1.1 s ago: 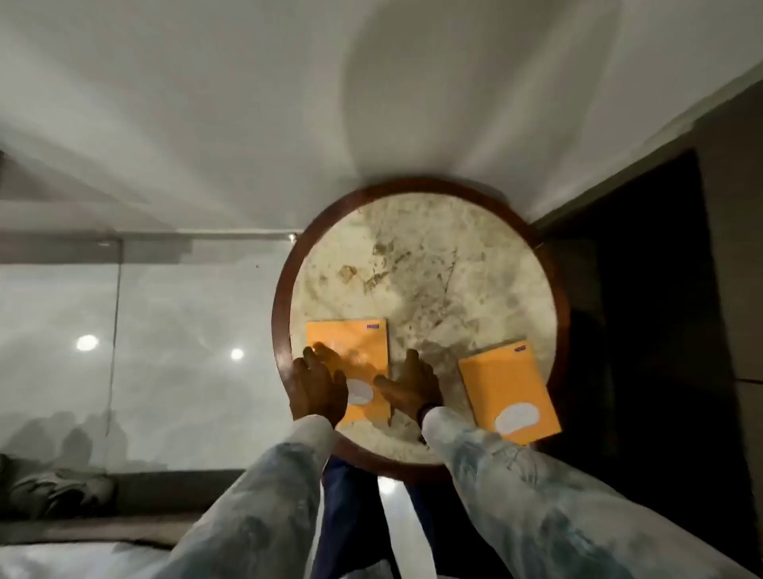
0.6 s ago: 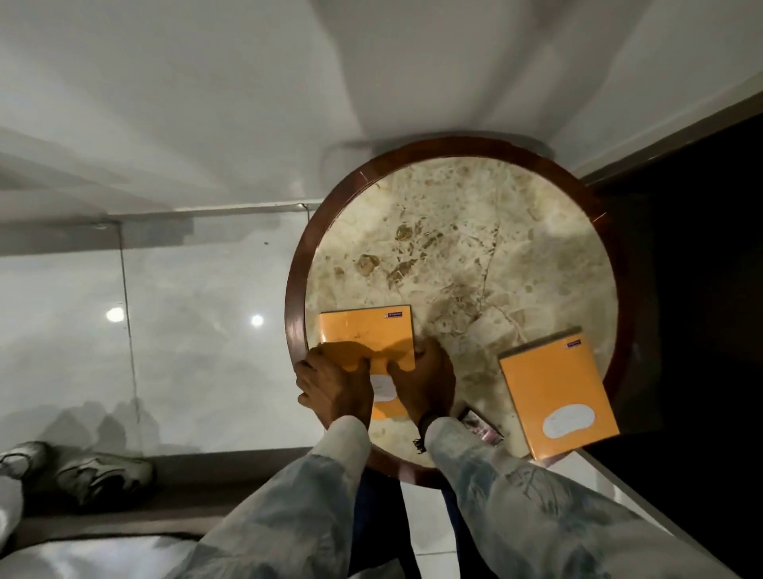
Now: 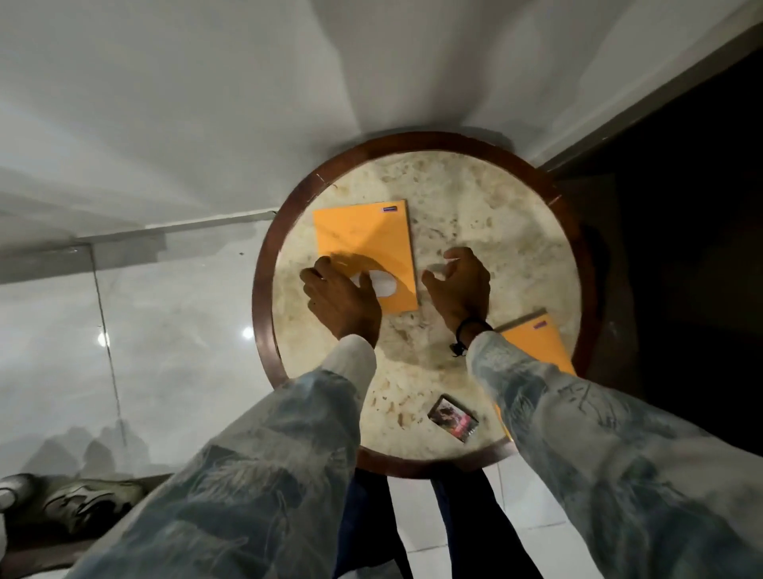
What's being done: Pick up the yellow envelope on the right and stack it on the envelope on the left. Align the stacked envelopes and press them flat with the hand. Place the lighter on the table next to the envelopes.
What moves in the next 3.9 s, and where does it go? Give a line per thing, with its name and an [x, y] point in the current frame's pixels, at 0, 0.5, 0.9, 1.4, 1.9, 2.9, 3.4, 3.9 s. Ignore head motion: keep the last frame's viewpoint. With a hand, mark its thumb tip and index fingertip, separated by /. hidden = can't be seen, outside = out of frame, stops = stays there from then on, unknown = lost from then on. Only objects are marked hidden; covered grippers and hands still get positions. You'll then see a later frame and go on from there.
yellow envelope with white label: [536, 358] [528, 377] [459, 307] [366, 259] [386, 244] [374, 263] stops
small red and black lighter: [453, 418] [453, 418] [453, 418] [453, 418] [453, 418] [453, 418] [476, 285] [481, 254]
left hand: [364, 273]/[331, 266] [514, 383]/[489, 381] [428, 296]/[414, 300] [340, 260]/[313, 247] [350, 254]/[332, 238] [410, 278]/[387, 238] [408, 273]/[384, 233] [409, 267]/[385, 222]
right hand: [424, 276]/[443, 263] [528, 379]/[571, 349] [460, 316]/[497, 299] [373, 265]/[411, 253] [404, 235]/[432, 215] [434, 376]/[446, 349] [460, 293]/[483, 274] [479, 223]/[514, 205]

